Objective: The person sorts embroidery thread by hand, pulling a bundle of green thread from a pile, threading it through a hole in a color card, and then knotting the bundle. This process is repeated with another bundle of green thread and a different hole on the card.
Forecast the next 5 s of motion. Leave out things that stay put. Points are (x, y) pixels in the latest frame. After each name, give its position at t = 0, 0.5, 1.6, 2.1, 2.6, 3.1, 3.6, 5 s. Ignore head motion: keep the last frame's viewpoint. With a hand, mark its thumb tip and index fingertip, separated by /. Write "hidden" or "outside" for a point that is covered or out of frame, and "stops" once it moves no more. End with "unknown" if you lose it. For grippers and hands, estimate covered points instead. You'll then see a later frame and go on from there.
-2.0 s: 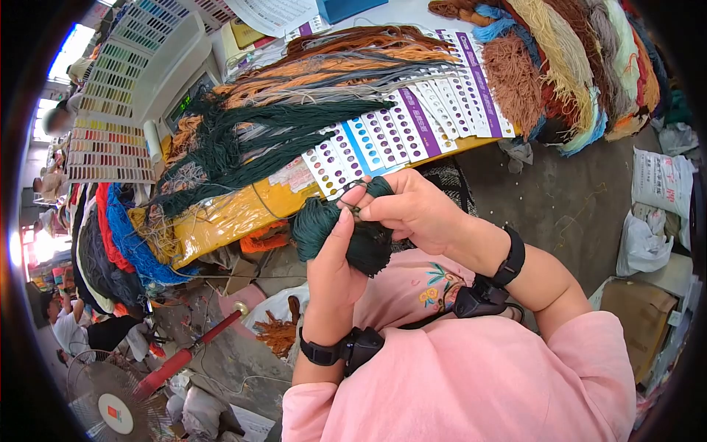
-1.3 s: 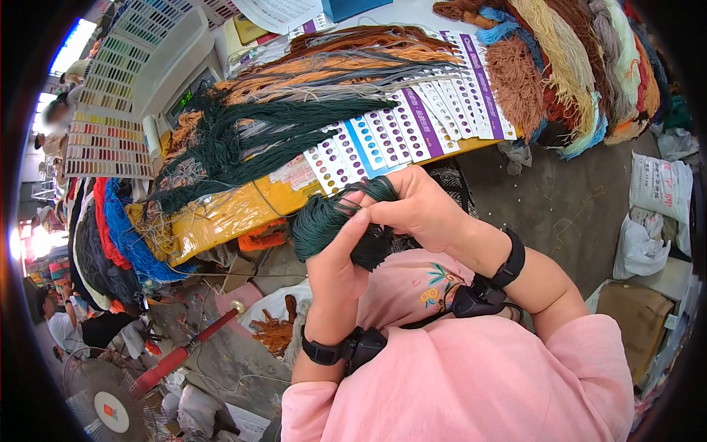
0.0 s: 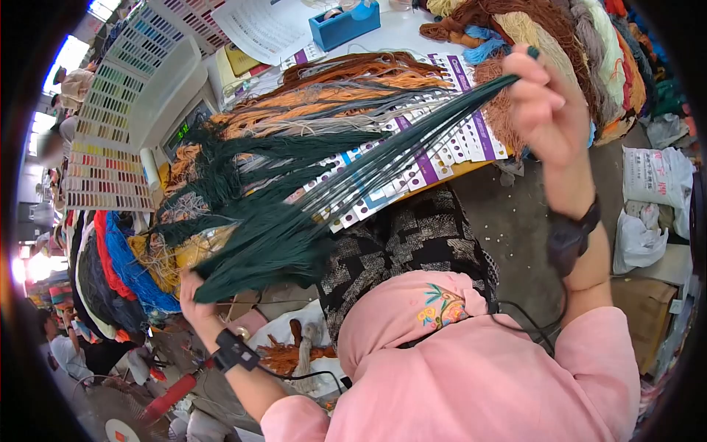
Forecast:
large dark green thread skein: (260, 254) (213, 271) (374, 138) (369, 146) (383, 142) (380, 145) (329, 142) (323, 269)
small green thread bundle: (403, 146) (554, 79) (486, 117) (488, 114) (488, 115) (452, 112) (352, 136) (301, 146)
white and purple punched thread card: hidden (406, 158) (418, 155) (416, 153) (427, 152) (430, 148) (427, 157) (415, 156)
left hand: (182, 275)/(179, 285) (159, 234)/(168, 220) (402, 127)/(406, 130) (381, 123)/(379, 126) (407, 131)/(405, 126) (374, 110)/(380, 116) (347, 128)/(343, 120) (305, 250)/(352, 226)
right hand: (543, 61)/(529, 62) (597, 16)/(590, 12) (416, 143)/(415, 123) (419, 131)/(416, 118) (425, 121)/(418, 110) (414, 122)/(411, 118) (409, 125)/(402, 119) (365, 248)/(359, 254)

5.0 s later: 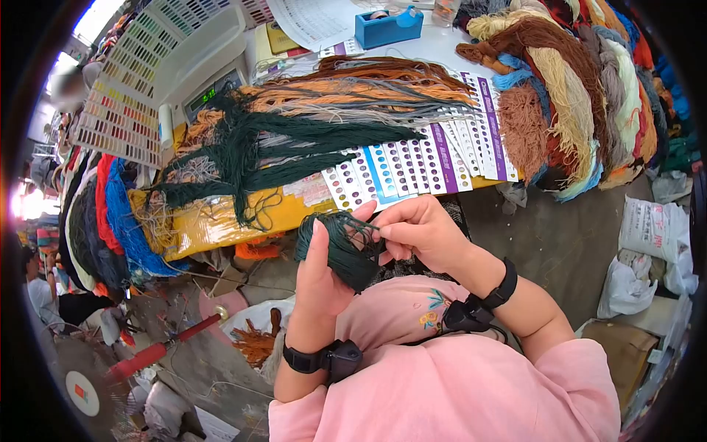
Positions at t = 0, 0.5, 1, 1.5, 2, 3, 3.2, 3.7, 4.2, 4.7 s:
large dark green thread skein: (337, 245) (326, 253) (336, 255) (339, 258) (344, 261) (347, 263) (349, 264) (348, 263) (353, 267) (353, 268)
left hand: (324, 222)/(372, 210) (340, 237)/(363, 226) (326, 232)/(368, 218) (354, 240)/(365, 227) (322, 234)/(365, 226) (319, 234)/(370, 222) (326, 234)/(375, 221) (319, 237)/(372, 225) (336, 244)/(374, 219) (335, 245)/(371, 219)
right hand: (382, 231)/(375, 237) (379, 234)/(369, 244) (376, 234)/(365, 242) (383, 239)/(381, 243) (392, 233)/(385, 237) (392, 231)/(382, 235) (381, 242)/(375, 251) (375, 250)/(374, 254) (379, 245)/(376, 251) (376, 253)/(375, 252)

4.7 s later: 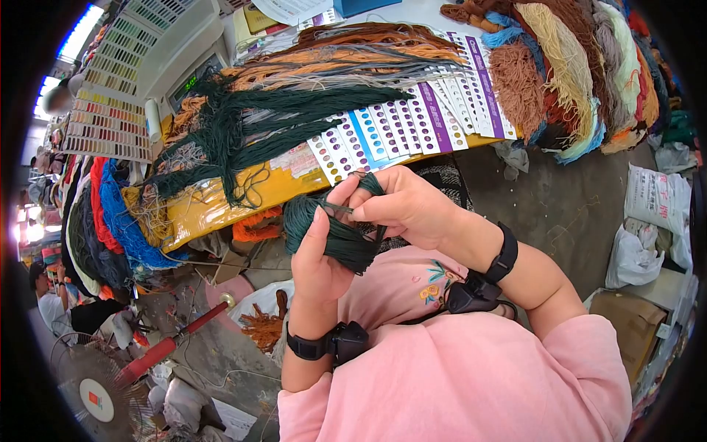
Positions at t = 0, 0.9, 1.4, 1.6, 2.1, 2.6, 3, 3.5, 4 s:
large dark green thread skein: (335, 232) (333, 232) (329, 231) (330, 231) (334, 230) (335, 226) (332, 225) (331, 228) (318, 220)
left hand: (313, 209)/(352, 179) (306, 211)/(351, 184) (299, 215)/(347, 207) (299, 212)/(344, 193) (315, 209)/(352, 177) (320, 209)/(349, 182) (330, 207)/(345, 187) (322, 206)/(340, 200) (297, 203)/(323, 204)
right hand: (359, 214)/(357, 213) (356, 222)/(349, 222) (372, 201)/(368, 207) (370, 198)/(367, 201) (352, 217)/(349, 217) (359, 206)/(341, 199) (357, 205)/(345, 200) (366, 194)/(376, 204) (369, 203)/(361, 208)

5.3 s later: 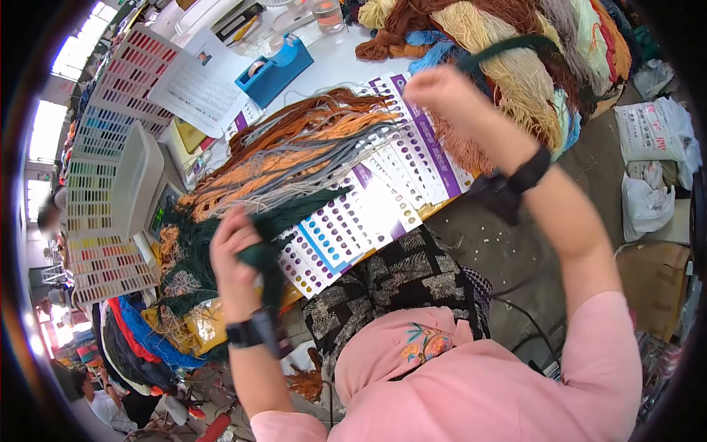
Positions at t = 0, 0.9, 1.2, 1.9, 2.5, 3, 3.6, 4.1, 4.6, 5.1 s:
large dark green thread skein: (256, 254) (323, 198) (326, 198) (323, 211) (335, 196) (322, 216) (281, 215) (237, 273) (215, 351) (276, 349)
small green thread bundle: (508, 46) (475, 121) (472, 118) (474, 133) (469, 149) (391, 178) (312, 202) (281, 220) (262, 200) (262, 200)
white and purple punched thread card: (387, 199) (378, 195) (384, 190) (377, 189) (387, 194) (389, 195) (389, 206) (385, 216) (374, 199) (357, 212)
left hand: (227, 217)/(240, 204) (362, 183)/(365, 183) (364, 182)/(369, 185) (328, 176)/(331, 179) (359, 180)/(365, 183) (313, 174)/(322, 180) (293, 194)/(294, 187) (203, 235)/(213, 236) (161, 342)/(163, 332) (267, 338)/(286, 315)
right hand: (418, 98)/(415, 96) (376, 210)/(368, 174) (380, 195)/(374, 175) (368, 182)/(369, 167) (377, 167)/(366, 157) (363, 174)/(358, 170) (360, 175)/(353, 170) (357, 190)/(351, 172) (382, 251)/(346, 217) (333, 291)/(327, 280)

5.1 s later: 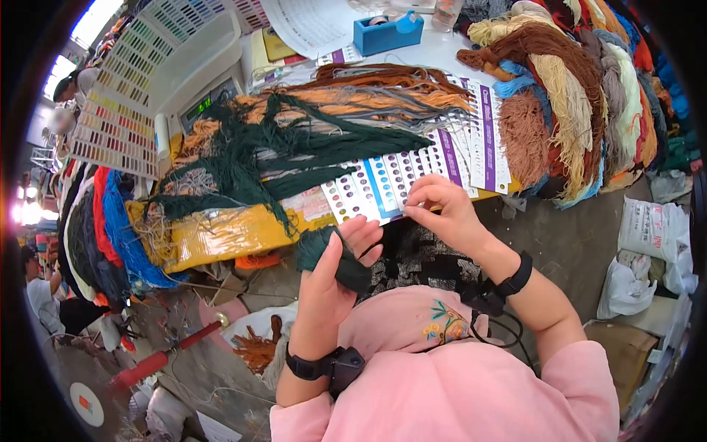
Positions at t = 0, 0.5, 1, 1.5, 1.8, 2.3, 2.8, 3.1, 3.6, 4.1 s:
large dark green thread skein: (331, 254) (348, 260) (358, 264) (353, 267) (350, 268) (358, 271) (360, 272) (357, 274) (362, 278) (363, 277)
left hand: (333, 234)/(359, 220) (336, 242)/(378, 225) (344, 241)/(382, 227) (370, 252)/(380, 241) (362, 254)/(372, 246) (345, 247)/(381, 239) (358, 256)/(382, 243) (353, 256)/(380, 246) (346, 257)/(385, 239) (352, 257)/(382, 240)
right hand: (410, 215)/(408, 203) (382, 249)/(377, 254) (388, 258)/(383, 260) (399, 256)/(390, 258) (398, 257)/(388, 259) (384, 266)/(376, 264) (387, 271)/(384, 275) (399, 268)/(396, 271) (388, 268)/(385, 272) (393, 262)/(386, 264)

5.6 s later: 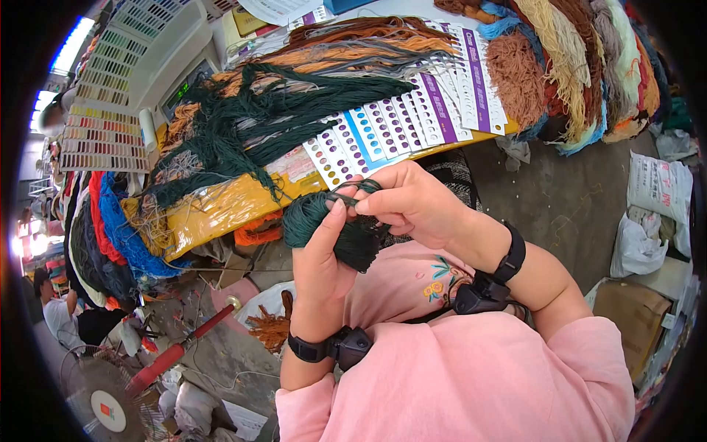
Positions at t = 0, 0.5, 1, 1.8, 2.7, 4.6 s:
large dark green thread skein: (330, 225) (331, 225) (333, 229) (337, 233) (332, 231) (250, 244)
small green thread bundle: (368, 186) (365, 194) (376, 185) (377, 180) (373, 187) (488, 99)
left hand: (333, 206)/(348, 188) (328, 203)/(339, 185) (310, 206)/(346, 185) (326, 209)/(350, 188) (321, 207)/(342, 196) (162, 287)/(158, 282)
right hand: (363, 203)/(368, 211) (356, 216)/(350, 220) (382, 195)/(378, 199) (371, 201)/(352, 200) (370, 205)/(364, 208) (633, 54)/(635, 59)

